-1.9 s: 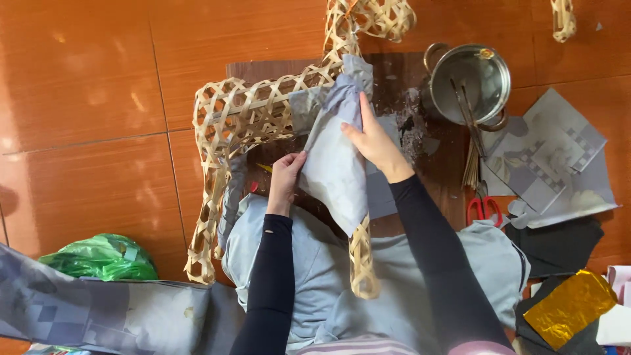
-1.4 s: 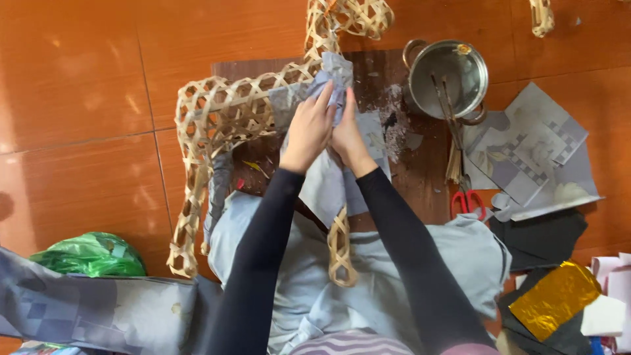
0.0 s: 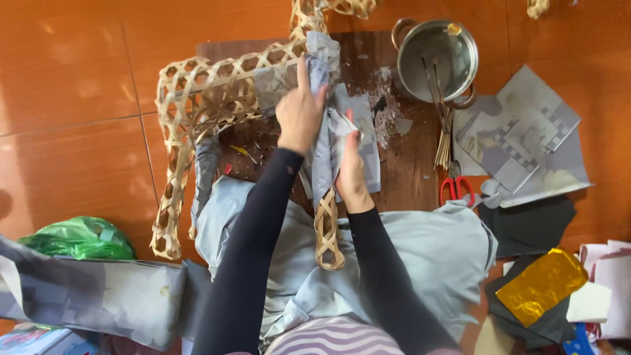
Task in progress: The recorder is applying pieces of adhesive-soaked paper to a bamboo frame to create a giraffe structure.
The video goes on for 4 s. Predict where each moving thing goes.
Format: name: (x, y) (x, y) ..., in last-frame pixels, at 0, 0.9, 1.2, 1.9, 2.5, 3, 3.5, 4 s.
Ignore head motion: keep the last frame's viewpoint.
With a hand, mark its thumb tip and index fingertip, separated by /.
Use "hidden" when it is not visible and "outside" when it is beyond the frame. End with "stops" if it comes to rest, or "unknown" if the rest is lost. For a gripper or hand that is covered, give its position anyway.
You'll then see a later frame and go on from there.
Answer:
woven bamboo giraffe frame: (245, 84) (252, 76) (260, 77) (264, 81) (291, 23) (309, 31) (296, 38) (308, 13)
grey patterned paper sheet: (325, 143) (328, 113) (336, 115) (334, 123) (378, 47) (405, 49) stops
grey patterned paper sheet: (359, 133) (359, 133) (359, 133) (359, 133) (359, 133) (342, 139) (360, 117) (355, 120)
left hand: (326, 86)/(297, 56) (334, 125)/(315, 108) (326, 118)/(337, 115) (162, 234)/(147, 224) (190, 131)/(205, 117) (252, 137)/(290, 127) (233, 111)/(268, 108) (329, 171)/(333, 166)
right hand: (357, 130)/(345, 108) (337, 182)/(327, 172) (348, 164)/(346, 167) (328, 101)/(330, 74) (413, 160)/(417, 133) (388, 184)/(382, 175) (386, 165)/(399, 151) (385, 117)/(405, 100)

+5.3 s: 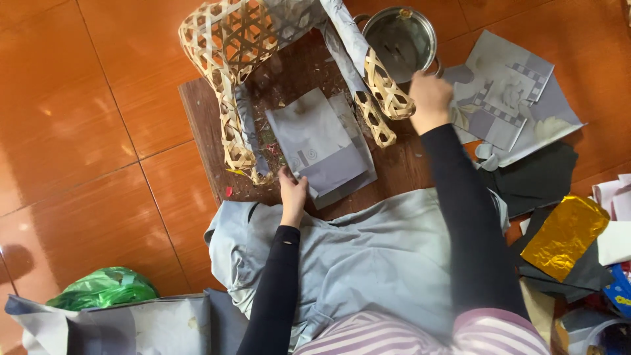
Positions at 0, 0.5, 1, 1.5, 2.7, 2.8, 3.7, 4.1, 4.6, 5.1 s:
grey patterned paper sheet: (315, 143) (317, 140) (315, 142) (315, 135) (310, 129) (308, 129) (312, 136) (312, 132) (317, 137) (310, 137)
long glue brush sticks: hidden (424, 100) (329, 154) (301, 185) (293, 143) (289, 139) (346, 169) (288, 142) hidden hidden
left hand: (304, 176)/(286, 164) (309, 175)/(296, 165) (299, 185)/(286, 166) (302, 176)/(304, 174) (301, 173)/(305, 169) (299, 174)/(303, 169) (301, 176)/(304, 171) (302, 175)/(305, 174) (305, 174)/(301, 174) (306, 168)/(293, 170)
right hand: (421, 74)/(426, 78) (420, 112)/(415, 115) (365, 184)/(350, 162) (338, 219)/(326, 198) (315, 163)/(318, 158) (309, 155)/(309, 149) (370, 209)/(360, 181) (313, 173)/(300, 151) (400, 159)/(413, 144) (413, 119)/(407, 114)

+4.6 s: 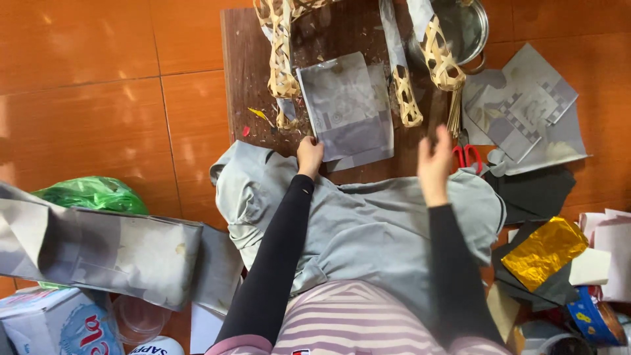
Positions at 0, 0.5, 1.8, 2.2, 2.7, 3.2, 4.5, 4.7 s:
woven bamboo giraffe frame: (291, 12) (291, 12) (291, 12) (291, 12) (291, 12) (291, 12) (299, 30) (304, 29)
grey patterned paper sheet: (340, 106) (337, 102) (332, 101) (333, 100) (343, 97) (378, 124) (307, 158) (315, 148)
left hand: (321, 140)/(316, 140) (329, 131)/(312, 132) (326, 133)/(309, 125) (327, 134)/(310, 126) (325, 147)/(306, 124) (288, 114)/(298, 114) (258, 120)/(263, 104) (270, 103)/(252, 76)
right hand: (428, 139)/(445, 126) (447, 105)/(442, 99) (340, 142)/(336, 133) (337, 152)/(333, 139) (372, 96)/(370, 93) (396, 166)/(389, 156) (285, 75)/(300, 77) (287, 68)/(302, 73)

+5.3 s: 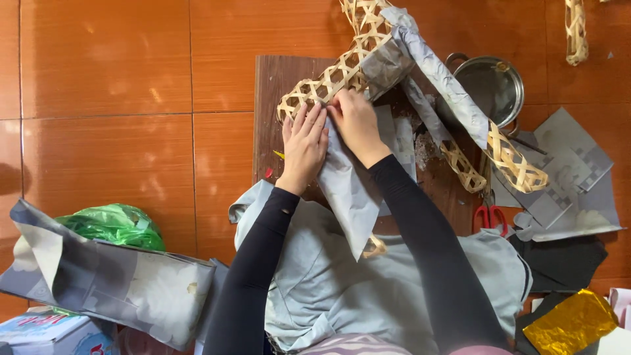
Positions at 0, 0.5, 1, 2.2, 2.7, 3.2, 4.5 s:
grey patterned paper sheet: (350, 187) (333, 183) (330, 177) (333, 148) (339, 151) stops
left hand: (324, 131)/(323, 109) (306, 128)/(288, 115) (310, 148)/(303, 139) (357, 155)/(310, 136) (352, 157)/(344, 148) (355, 163)/(346, 154) (358, 163)/(352, 149)
right hand: (330, 107)/(337, 105) (323, 146)/(333, 123) (326, 139)/(338, 123) (344, 217)/(363, 175) (359, 232)/(365, 210) (369, 202)/(357, 190) (365, 139)/(362, 147)

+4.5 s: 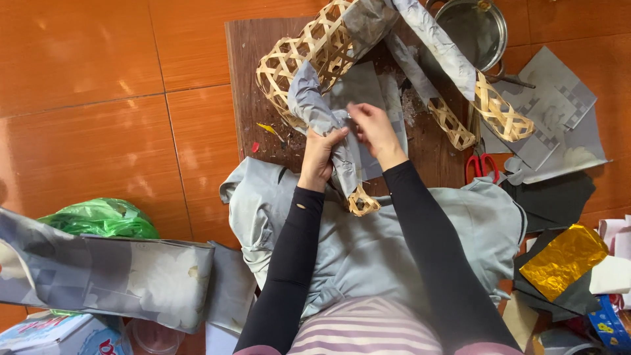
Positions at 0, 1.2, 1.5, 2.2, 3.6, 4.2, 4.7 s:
woven bamboo giraffe frame: (325, 47) (330, 55) (329, 58) (335, 80) (322, 31) stops
grey patterned paper sheet: (327, 120) (325, 124) (318, 133) (322, 160) outside stops
long folded grey paper sheet: (230, 286) (230, 286) (230, 286) (230, 286) (230, 286) (230, 286) (230, 267)
left hand: (346, 131)/(338, 117) (309, 138)/(338, 130) (320, 156)/(341, 148) (321, 196)/(349, 191) (209, 164)/(206, 152) (194, 243)/(190, 245) (230, 257)/(222, 262)
right hand: (350, 105)/(348, 114) (407, 150)/(396, 134) (428, 177)/(409, 177) (476, 166)/(479, 161) (405, 163)/(406, 153) (405, 149)/(401, 146) (398, 138)/(393, 137)

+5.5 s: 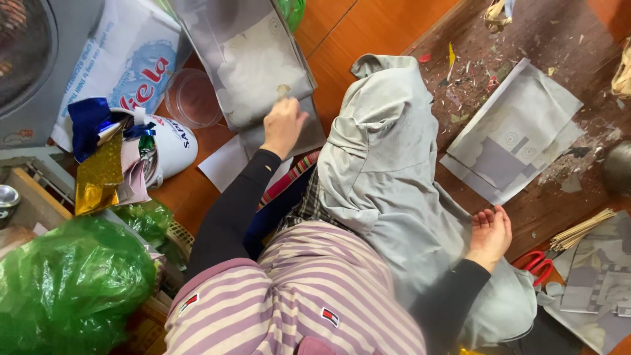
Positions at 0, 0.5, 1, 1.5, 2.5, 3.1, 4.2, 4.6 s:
long folded grey paper sheet: (296, 133) (294, 101) (291, 84) (453, 96) (516, 195) (473, 203) (480, 160) (484, 156)
left hand: (306, 118)/(298, 112) (266, 72)/(266, 66) (253, 56)/(251, 54) (433, 105)/(433, 92) (490, 143)/(491, 138) (472, 167)/(476, 167) (413, 76)/(422, 62) (410, 78)/(430, 50)
right hand: (502, 210)/(499, 205) (504, 214)/(500, 209) (501, 214)/(497, 209) (457, 210)/(479, 155) (572, 314)/(592, 317) (485, 202)/(480, 198) (513, 243)/(514, 239) (521, 247)/(530, 244)

